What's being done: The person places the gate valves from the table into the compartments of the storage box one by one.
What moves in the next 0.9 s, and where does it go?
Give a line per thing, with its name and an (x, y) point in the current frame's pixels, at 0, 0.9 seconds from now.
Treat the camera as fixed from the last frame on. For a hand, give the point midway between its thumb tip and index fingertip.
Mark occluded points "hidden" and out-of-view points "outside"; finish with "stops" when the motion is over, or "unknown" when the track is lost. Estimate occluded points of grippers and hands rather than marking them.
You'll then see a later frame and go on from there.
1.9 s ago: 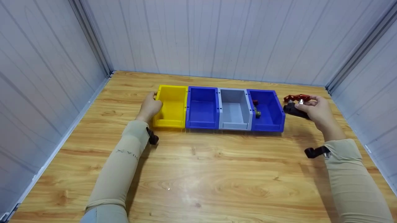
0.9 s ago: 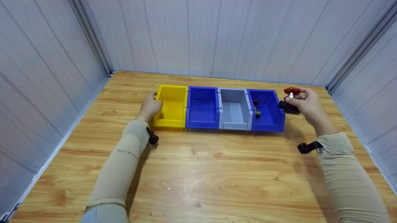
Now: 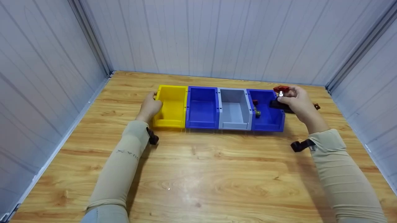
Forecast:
black gate valve with red handwheel: (280, 99) (271, 96)
right hand: (277, 92) (269, 88)

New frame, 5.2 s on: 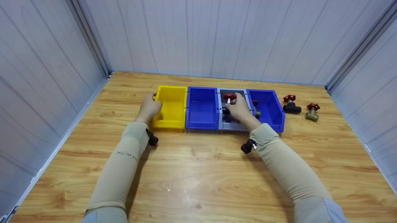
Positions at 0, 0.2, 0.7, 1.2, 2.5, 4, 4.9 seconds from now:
right hand: (229, 97) (229, 99) (227, 101) (227, 101) (229, 102) (239, 91) (249, 89)

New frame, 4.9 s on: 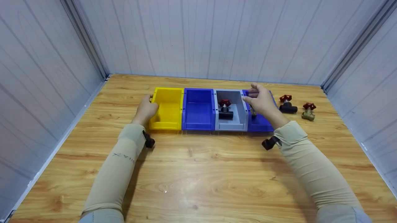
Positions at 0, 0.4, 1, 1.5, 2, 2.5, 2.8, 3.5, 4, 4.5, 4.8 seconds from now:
right hand: (245, 90) (251, 89) (258, 89) (267, 89) (274, 90) (282, 91) (285, 92) (286, 95) (285, 97) (285, 101) (284, 102)

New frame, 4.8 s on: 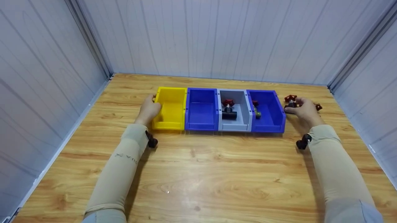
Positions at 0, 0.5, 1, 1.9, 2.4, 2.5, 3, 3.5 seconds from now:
black gate valve with red handwheel: (292, 105) (292, 105) (292, 105) (292, 105) (292, 104) (293, 103) (294, 98) (295, 94)
right hand: (289, 102) (289, 102) (285, 105) (282, 110) (283, 106) (283, 106) (287, 99) (287, 96)

